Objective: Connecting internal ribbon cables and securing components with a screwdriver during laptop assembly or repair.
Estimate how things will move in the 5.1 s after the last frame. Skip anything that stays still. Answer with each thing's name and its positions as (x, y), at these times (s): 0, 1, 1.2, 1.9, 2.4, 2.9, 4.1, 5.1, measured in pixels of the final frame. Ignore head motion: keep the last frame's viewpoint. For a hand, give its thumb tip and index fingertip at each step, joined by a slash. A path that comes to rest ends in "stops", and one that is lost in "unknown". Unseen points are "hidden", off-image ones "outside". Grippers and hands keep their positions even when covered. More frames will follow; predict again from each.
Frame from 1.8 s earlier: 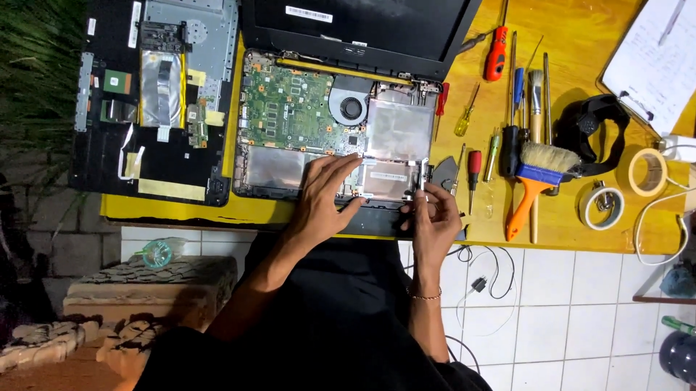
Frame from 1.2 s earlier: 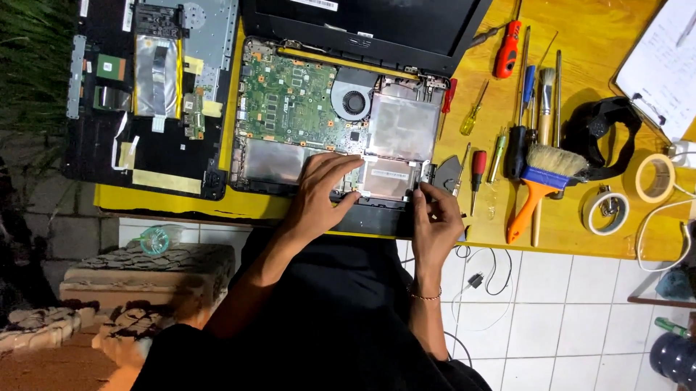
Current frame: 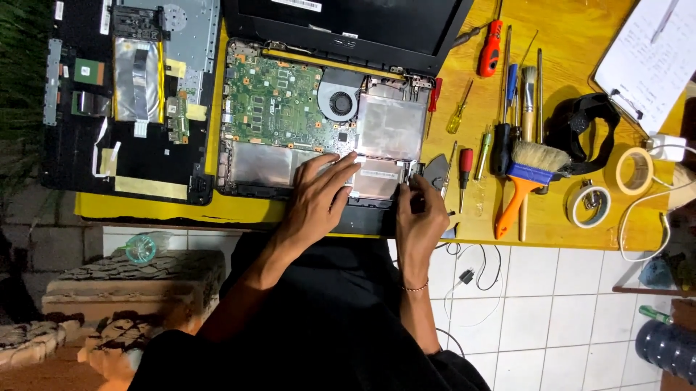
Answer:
left hand: (348, 185)/(361, 167) (353, 191)/(361, 168) (355, 190)/(364, 167) (353, 188)/(359, 166) (350, 184)/(348, 164) (350, 187)/(347, 187) (354, 191)/(351, 197) (355, 194)/(355, 150)
right hand: (406, 186)/(413, 176) (410, 183)/(412, 177) (411, 183)/(412, 177) (409, 183)/(410, 178) (409, 180)/(409, 176) (422, 185)/(424, 177) (407, 200)/(411, 196) (391, 195)/(400, 163)

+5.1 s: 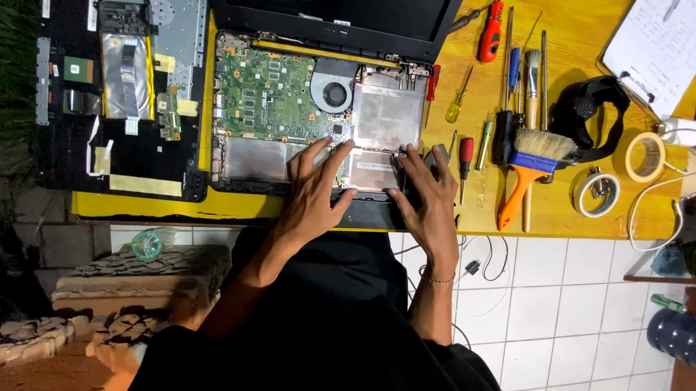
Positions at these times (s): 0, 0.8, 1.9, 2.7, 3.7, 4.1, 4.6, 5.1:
left hand: (352, 188)/(349, 144) (343, 179)/(345, 143) (337, 173)/(345, 147) (340, 184)/(349, 159) (349, 191)/(344, 145) (352, 191)/(351, 155) (349, 190)/(347, 153) (346, 185)/(344, 166)
right hand: (388, 189)/(397, 156) (391, 188)/(401, 156) (399, 184)/(407, 175) (419, 177)/(422, 175) (410, 193)/(412, 182) (418, 196)/(411, 186) (409, 189)/(410, 184) (400, 185)/(404, 178)

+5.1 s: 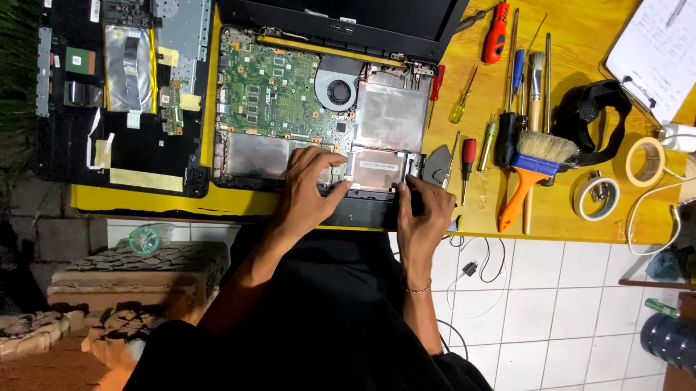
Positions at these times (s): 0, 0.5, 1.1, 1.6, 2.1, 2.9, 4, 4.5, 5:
left hand: (348, 184)/(346, 164) (342, 178)/(344, 164) (340, 176)/(345, 163) (355, 184)/(354, 167) (365, 189)/(367, 161) (364, 184)/(366, 162) (360, 183)/(365, 165) stops
right hand: (402, 185)/(406, 178) (398, 183)/(408, 172) (398, 183)/(408, 171) (400, 177)/(408, 169) (415, 184)/(413, 173) (407, 189)/(400, 171) (421, 191)/(417, 180) (468, 180)/(477, 173) (466, 180)/(473, 174)

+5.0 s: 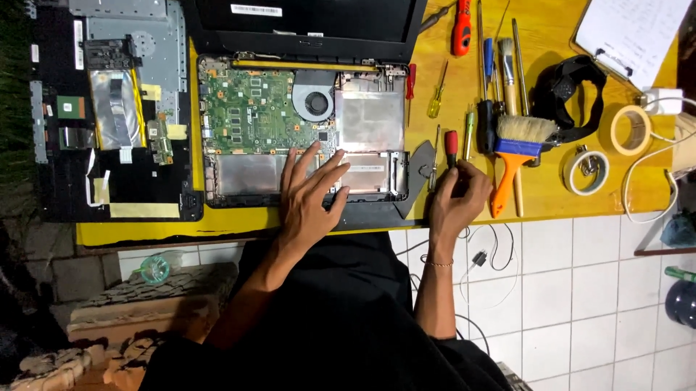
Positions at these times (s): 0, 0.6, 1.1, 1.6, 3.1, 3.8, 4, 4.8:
short screwdriver with red and black handle: (451, 159) (451, 158) (452, 159) (452, 158) (474, 163) (499, 174) stops
left hand: (347, 185)/(350, 166) (348, 186)/(352, 169) (345, 183)/(343, 162) (329, 178)/(329, 163) (331, 183)/(334, 174) (335, 179)/(338, 169) (343, 180)/(347, 170) (414, 289)/(414, 277)
right hand: (454, 170)/(459, 163) (455, 170)/(458, 163) (455, 170)/(459, 164) (457, 170)/(460, 164) (488, 181)/(479, 159) (494, 185)/(505, 171) (493, 184)/(506, 173) (487, 182)/(504, 168)

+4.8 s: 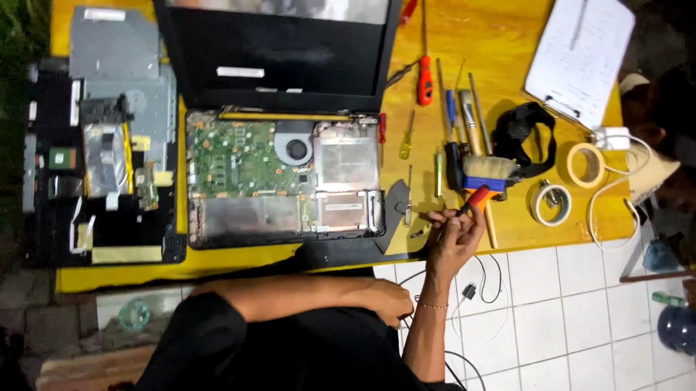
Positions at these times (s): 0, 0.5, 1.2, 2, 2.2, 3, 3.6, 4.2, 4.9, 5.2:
short screwdriver with red and black handle: (468, 207) (466, 223) (272, 220) (389, 128) (393, 108) (353, 129) (345, 129) (377, 122) stops
left hand: (397, 325)/(398, 313) (387, 307)/(374, 298) (402, 316)/(393, 310) (423, 308)/(403, 301) (395, 223)/(387, 226) (334, 137)/(336, 134) (327, 131)/(330, 133) (326, 129)/(330, 125) (320, 130)/(324, 128) (317, 130)/(321, 128)
right hand: (456, 218)/(471, 204) (454, 222)/(466, 218) (269, 217)/(269, 210) (373, 126)/(378, 141) (381, 108)/(375, 108) (343, 132)/(344, 130) (338, 132)/(343, 134) (367, 119)/(371, 115) stops

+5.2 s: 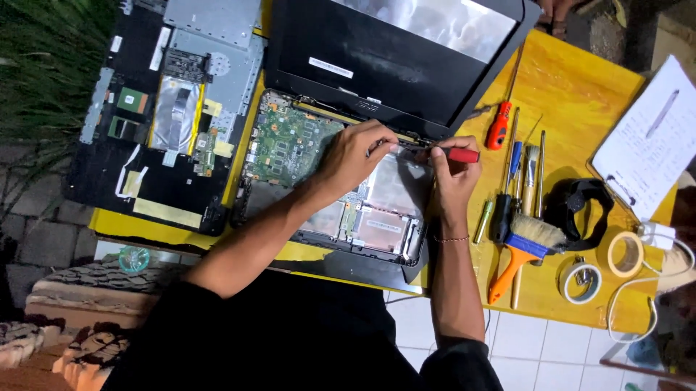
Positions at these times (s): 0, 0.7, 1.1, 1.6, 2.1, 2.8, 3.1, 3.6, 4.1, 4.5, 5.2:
short screwdriver with red and black handle: (445, 152) (491, 161) (411, 219) (402, 220) (389, 217) (367, 212) (369, 210) hidden hidden hidden (374, 214)
left hand: (391, 143)/(397, 143) (387, 179)/(384, 172) (384, 197)/(376, 186) (384, 202)/(375, 195) (384, 193)/(377, 193) (390, 190)/(383, 189) (398, 193)/(382, 181) (402, 195)/(390, 180) (404, 188)/(389, 180) (398, 194)/(386, 182) (386, 206)/(380, 191)
right hand: (437, 147)/(443, 145) (477, 154)/(486, 150) (400, 213)/(407, 213) (394, 215)/(401, 214) (379, 214)/(387, 211) (358, 218)/(366, 201) (358, 209)/(379, 213) (359, 205)/(364, 196) (361, 208)/(362, 196) (362, 210)/(359, 200) (375, 218)/(376, 209)

